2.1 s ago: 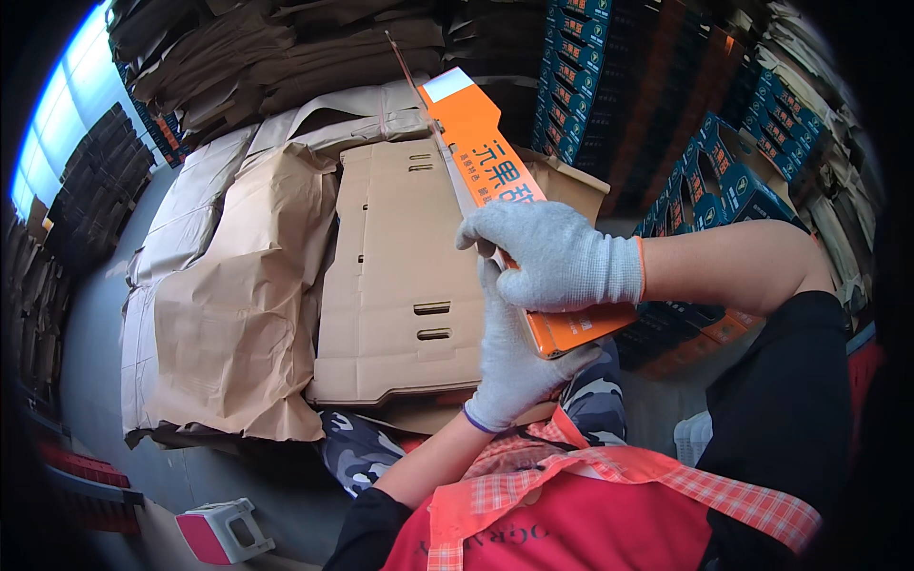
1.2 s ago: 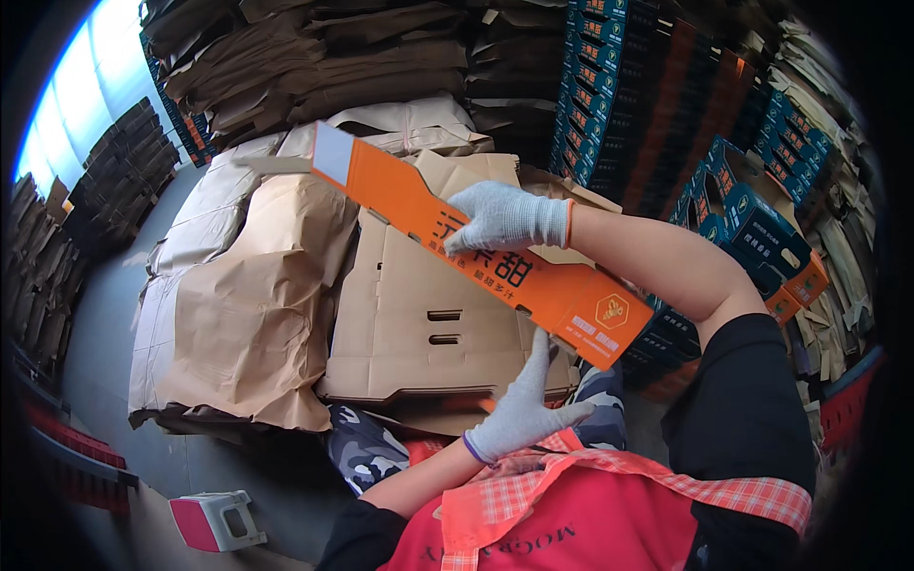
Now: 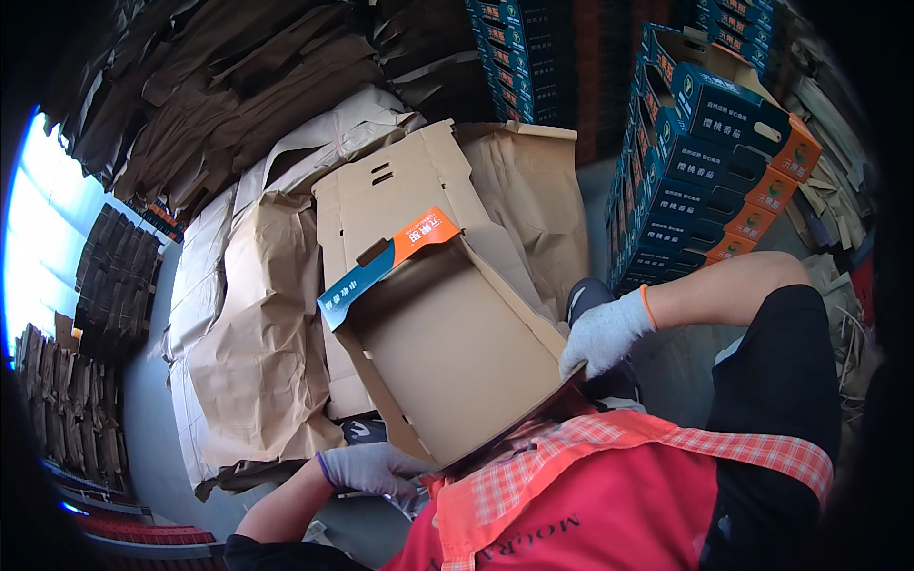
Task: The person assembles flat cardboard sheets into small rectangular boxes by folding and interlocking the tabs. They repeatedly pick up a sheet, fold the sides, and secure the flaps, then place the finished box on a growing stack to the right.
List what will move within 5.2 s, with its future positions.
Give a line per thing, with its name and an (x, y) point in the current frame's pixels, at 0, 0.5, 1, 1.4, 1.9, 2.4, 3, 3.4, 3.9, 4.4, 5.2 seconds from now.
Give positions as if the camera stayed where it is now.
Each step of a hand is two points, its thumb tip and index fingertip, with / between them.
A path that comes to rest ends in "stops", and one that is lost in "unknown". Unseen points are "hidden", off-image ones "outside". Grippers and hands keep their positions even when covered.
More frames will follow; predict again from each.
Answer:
teal and orange cardboard box: (450, 343) (444, 284) (386, 304) (387, 297) (398, 306) (413, 259) (480, 203) (480, 208) (385, 273) (393, 247) (748, 66)
left hand: (414, 495)/(433, 463) (376, 366)/(373, 351) (512, 378)/(516, 364) (493, 292)/(420, 235) (500, 292)/(430, 230) (449, 473)/(368, 383) (591, 306)/(517, 215) (601, 314)/(488, 238) (426, 399)/(390, 366) (478, 420)/(463, 388) (777, 157)/(767, 133)
right hand: (588, 381)/(561, 370) (512, 261)/(496, 239) (403, 274)/(362, 236) (452, 198)/(454, 160) (434, 204)/(460, 199) (452, 184)/(449, 167) (551, 165)/(530, 142) (499, 253)/(503, 242) (352, 368)/(332, 338) (411, 300)/(399, 253) (780, 64)/(775, 38)

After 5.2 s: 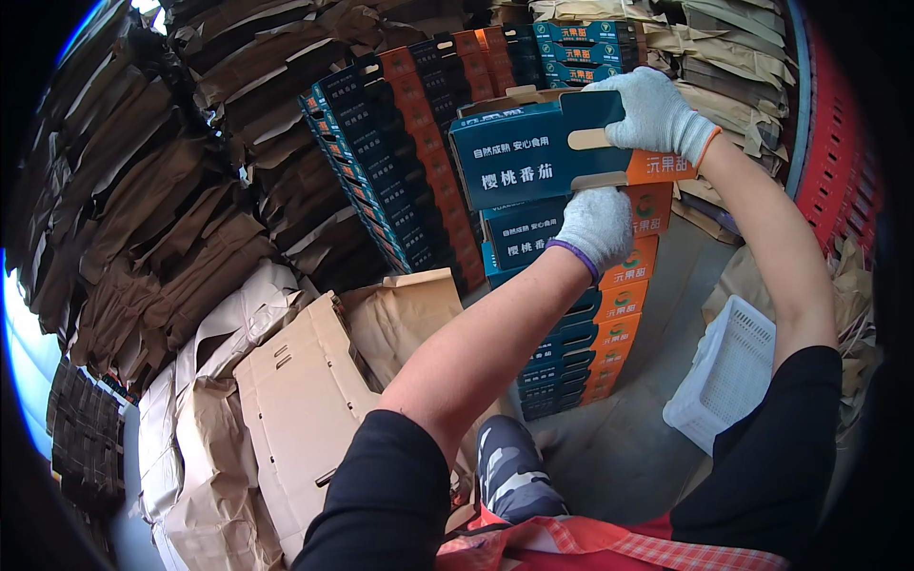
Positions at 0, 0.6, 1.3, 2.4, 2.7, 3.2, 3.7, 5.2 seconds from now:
teal and orange cardboard box: (571, 143) (555, 154) (535, 152) stops
teal and orange cardboard box: (314, 414) (314, 414) (314, 414) (333, 456) (327, 453) (320, 474) (334, 520) (259, 489)
left hand: (628, 228)/(612, 206) (631, 229)/(616, 195) (504, 279)/(485, 260) (286, 510)/(295, 509) (325, 484)/(297, 475) (321, 530)/(313, 526) outside (356, 513)/(293, 450)
right hand: (602, 121)/(593, 89) (581, 148)/(567, 114) (656, 177)/(637, 177) (406, 391)/(411, 391) (386, 469)/(380, 435) (422, 453)/(406, 448) (497, 536)/(483, 527) (284, 441)/(276, 410)

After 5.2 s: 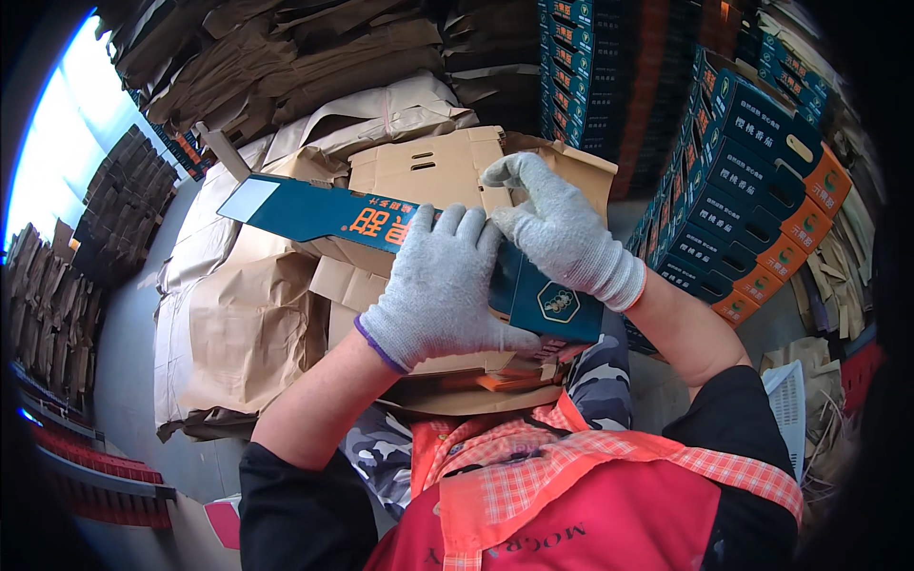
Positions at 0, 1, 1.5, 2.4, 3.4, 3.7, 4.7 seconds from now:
teal and orange cardboard box: (421, 264) (418, 262) (450, 254) (451, 191) (474, 289) (488, 289) (462, 291)
left hand: (527, 339)/(485, 235) (438, 260)/(423, 197) (467, 380)/(447, 288) (605, 342)/(574, 258) (373, 343)/(402, 313) (419, 312)/(410, 297) (385, 359)/(385, 346)
right hand: (494, 217)/(496, 179) (471, 264)/(448, 190) (521, 313)/(517, 311) (480, 269)/(478, 259) (577, 320)/(548, 314) (546, 290)/(547, 258) (539, 281)/(527, 257)

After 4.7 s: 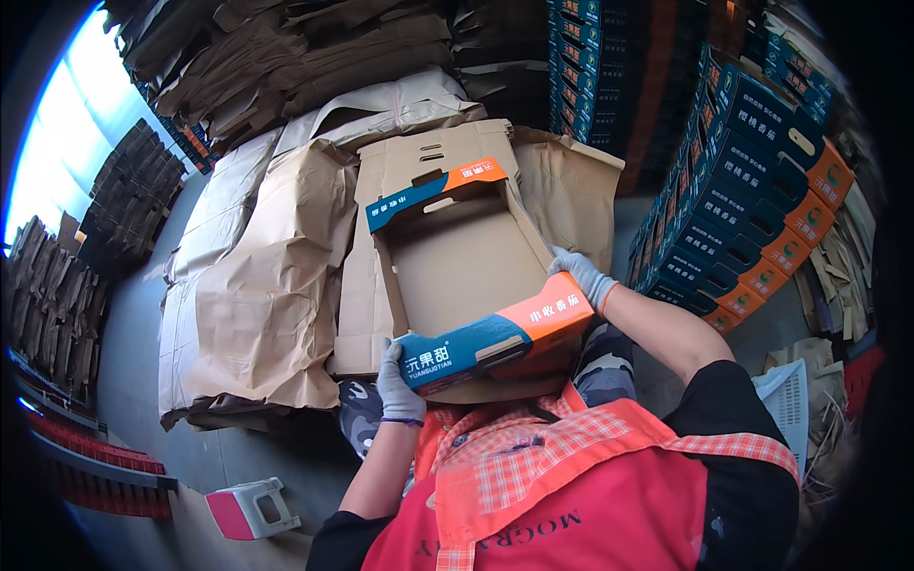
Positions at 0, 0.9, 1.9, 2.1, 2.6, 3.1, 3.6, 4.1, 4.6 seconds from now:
teal and orange cardboard box: (471, 278) (432, 281) (435, 281) (441, 261) (523, 216) (525, 199) (444, 234) (436, 236) (785, 51)
left hand: (393, 346)/(393, 334) (548, 278)/(481, 223) (430, 212)/(398, 153) (446, 382)/(418, 280) (564, 331)/(548, 245) (617, 322)/(516, 232) (485, 370)/(441, 324) (421, 408)/(386, 372) (819, 182)/(830, 132)
right hand: (547, 270)/(535, 247) (540, 171)/(545, 154) (461, 240)/(453, 203) (487, 222)/(467, 160) (552, 215)/(551, 227) (546, 253)/(549, 245) (399, 296)/(384, 273) (460, 294)/(447, 250) unknown

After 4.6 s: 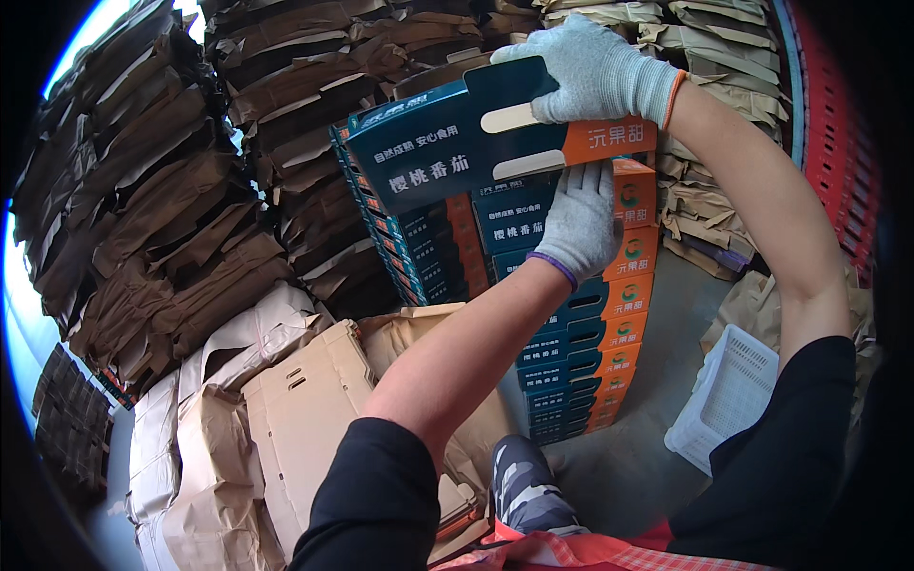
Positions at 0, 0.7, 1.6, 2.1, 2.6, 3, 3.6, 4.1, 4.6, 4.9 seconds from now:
teal and orange cardboard box: (500, 136) (558, 145) (536, 142) stops
left hand: (614, 219)/(602, 158) (636, 332)/(670, 292) (341, 524)/(322, 514) (342, 527)/(321, 515) (344, 528)/(322, 515) (344, 527)/(323, 515) (344, 526)/(323, 513) (343, 526)/(322, 514) stops
right hand: (514, 109)/(498, 58) (583, 143)/(572, 105) (569, 416)/(568, 408) (561, 209)/(554, 212) (524, 363)/(523, 321) (529, 409)/(529, 367) (549, 400)/(534, 363) (571, 391)/(548, 366) (555, 438)/(538, 407) (562, 442)/(557, 412)

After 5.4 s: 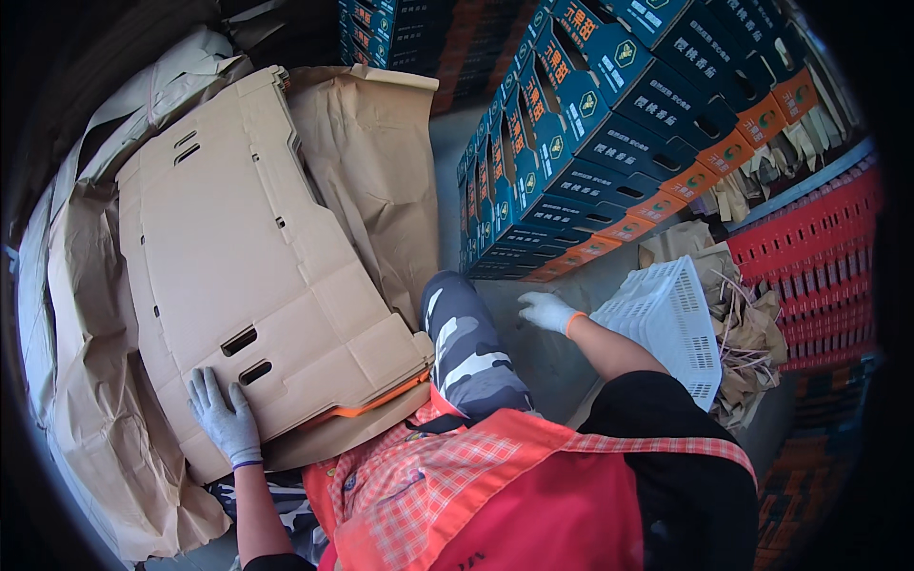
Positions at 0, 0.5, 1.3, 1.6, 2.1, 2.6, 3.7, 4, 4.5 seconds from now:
teal and orange cardboard box: (707, 29) (707, 29) (707, 29) (707, 29) (707, 29) (714, 14) (106, 275) (162, 391) (184, 355)
left hand: (230, 390)/(203, 369) (503, 238)/(468, 179) (509, 217)/(503, 177) (386, 292)/(379, 238) (240, 377)/(203, 359) (224, 378)/(193, 360) (368, 396)/(356, 361) (367, 434)/(359, 409) (363, 328)/(359, 288)
right hand: (522, 313)/(521, 300) (579, 242)/(577, 236) (503, 336)/(495, 324) (624, 224)/(627, 209) (340, 331)/(317, 283) unknown

